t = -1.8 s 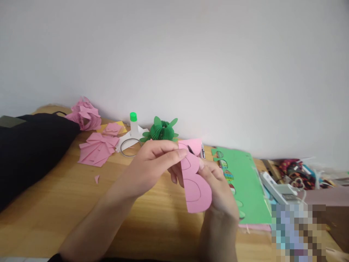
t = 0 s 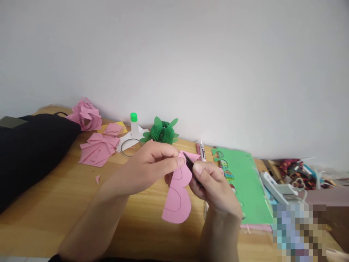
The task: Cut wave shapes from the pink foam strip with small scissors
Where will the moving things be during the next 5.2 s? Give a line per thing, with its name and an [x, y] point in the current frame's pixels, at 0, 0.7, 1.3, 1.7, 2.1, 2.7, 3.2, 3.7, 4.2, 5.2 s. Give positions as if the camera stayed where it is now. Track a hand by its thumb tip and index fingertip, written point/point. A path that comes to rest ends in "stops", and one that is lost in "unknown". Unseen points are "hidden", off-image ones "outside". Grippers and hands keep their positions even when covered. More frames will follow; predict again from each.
pink wave-shaped foam piece: [178, 191] [174, 196] [169, 200] [169, 200] [168, 201] [168, 218] [165, 185] [175, 201] [178, 177] [195, 144]
small black scissors: [192, 167] [191, 169] [190, 172] [190, 172] [191, 173] [211, 177] [182, 186] [176, 190] [227, 182] [236, 159]
thin pink foam offcut: hidden hidden hidden hidden hidden [144, 204] [161, 195] [167, 194] [217, 184] hidden
left hand: [186, 160]/[172, 178] [182, 164]/[167, 182] [181, 168]/[164, 184] [183, 169]/[162, 185] [183, 169]/[162, 183] [187, 182]/[165, 201] [167, 163]/[166, 173] [178, 177]/[177, 184] [176, 161]/[177, 164] [196, 150]/[195, 158]
right hand: [195, 164]/[201, 188] [195, 168]/[203, 191] [193, 172]/[204, 194] [193, 172]/[204, 193] [193, 172]/[204, 194] [217, 181]/[220, 203] [174, 192]/[178, 186] [173, 195]/[175, 190] [220, 177]/[221, 175] [223, 151]/[212, 155]

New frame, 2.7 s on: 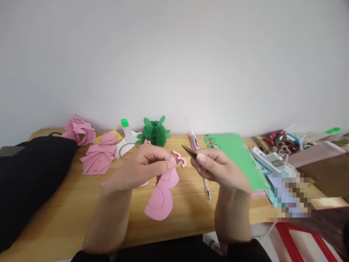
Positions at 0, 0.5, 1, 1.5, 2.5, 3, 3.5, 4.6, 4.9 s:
pink wave-shaped foam piece: [164, 191] [161, 171] [172, 182] [172, 164] [177, 132] [156, 121] [166, 127] stops
small black scissors: [194, 155] [182, 175] [178, 180] [222, 163] [210, 137] [175, 144] [183, 142] stops
thin pink foam offcut: [143, 184] [165, 187] [171, 185] [213, 166] hidden hidden hidden hidden hidden
left hand: [175, 162]/[160, 180] [159, 154]/[159, 162] [171, 163]/[171, 168] [168, 151]/[169, 153] [178, 136]/[180, 144] [164, 123]/[164, 128] [172, 130]/[174, 134] stops
right hand: [196, 155]/[205, 173] [176, 181]/[178, 176] [176, 185]/[177, 180] [215, 160]/[216, 158] [198, 132]/[193, 139] [179, 136]/[171, 153] [190, 134]/[176, 151] [188, 132]/[178, 153] [188, 131]/[179, 152]

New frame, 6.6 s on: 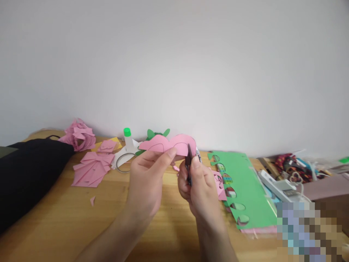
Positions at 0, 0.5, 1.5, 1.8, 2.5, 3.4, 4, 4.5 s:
pink wave-shaped foam piece: [169, 143] [167, 142] [166, 139] [167, 140] [169, 140] [168, 139] [170, 138] [173, 136]
left hand: [176, 149]/[176, 156] [171, 147]/[171, 155] [168, 144]/[166, 151] [170, 146]/[167, 153] [171, 149]/[167, 153] [177, 152]/[173, 170] [178, 152]/[174, 167] [177, 150]/[177, 162]
right hand: [193, 157]/[184, 180] [189, 159]/[184, 184] [185, 162]/[183, 186] [186, 161]/[183, 186] [188, 160]/[183, 186] stops

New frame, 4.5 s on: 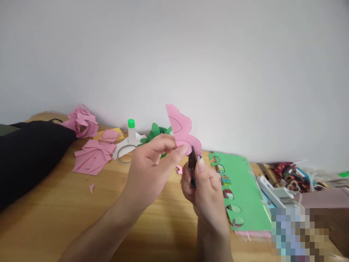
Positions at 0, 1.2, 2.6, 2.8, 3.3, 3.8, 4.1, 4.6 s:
pink wave-shaped foam piece: [183, 132] [189, 132] [196, 135] [195, 135] [198, 136] [199, 137] [201, 138] [203, 139]

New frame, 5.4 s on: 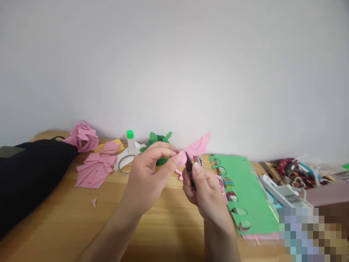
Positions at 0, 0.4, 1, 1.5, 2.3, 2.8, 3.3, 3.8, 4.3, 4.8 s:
pink wave-shaped foam piece: [197, 146] [198, 148] [199, 150] [200, 154] [197, 156] [197, 158] [192, 153] [190, 151] [197, 154] [198, 154]
small black scissors: [190, 169] [190, 169] [191, 169] [190, 170] [189, 173] [188, 172] [194, 166] [201, 168] [232, 161] [236, 173]
left hand: [180, 156]/[182, 164] [180, 158]/[183, 166] [180, 159]/[182, 167] [178, 157]/[181, 166] [179, 160]/[178, 171] [180, 160]/[178, 172] [183, 159]/[185, 163] [185, 158]/[183, 159] [194, 169]/[190, 163] [194, 167]/[191, 163]
right hand: [194, 161]/[189, 186] [194, 162]/[189, 186] [193, 163]/[189, 189] [194, 163]/[190, 188] [190, 166]/[191, 192] [190, 166]/[191, 192] [199, 155]/[186, 179] [193, 170]/[194, 181] [212, 160]/[212, 162] [225, 173]/[227, 178]

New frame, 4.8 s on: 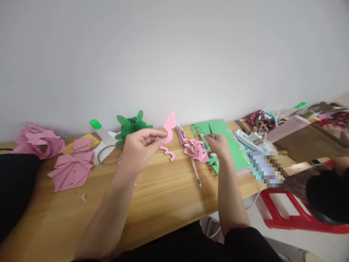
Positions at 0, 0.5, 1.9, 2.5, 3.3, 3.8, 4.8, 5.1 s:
pink wave-shaped foam piece: [170, 126] [168, 121] [171, 108] [169, 109] [172, 111] stops
small black scissors: [212, 135] [187, 119] [174, 131] [173, 129] [176, 129] stops
left hand: [167, 139]/[165, 136] [169, 137]/[161, 132] [161, 117]/[162, 124] [162, 115]/[161, 123] [164, 119]/[163, 125] stops
right hand: [203, 137]/[205, 141] [172, 124]/[175, 131] [175, 122]/[171, 142] [174, 122]/[173, 142] [176, 120]/[174, 140] [177, 119]/[175, 140] stops

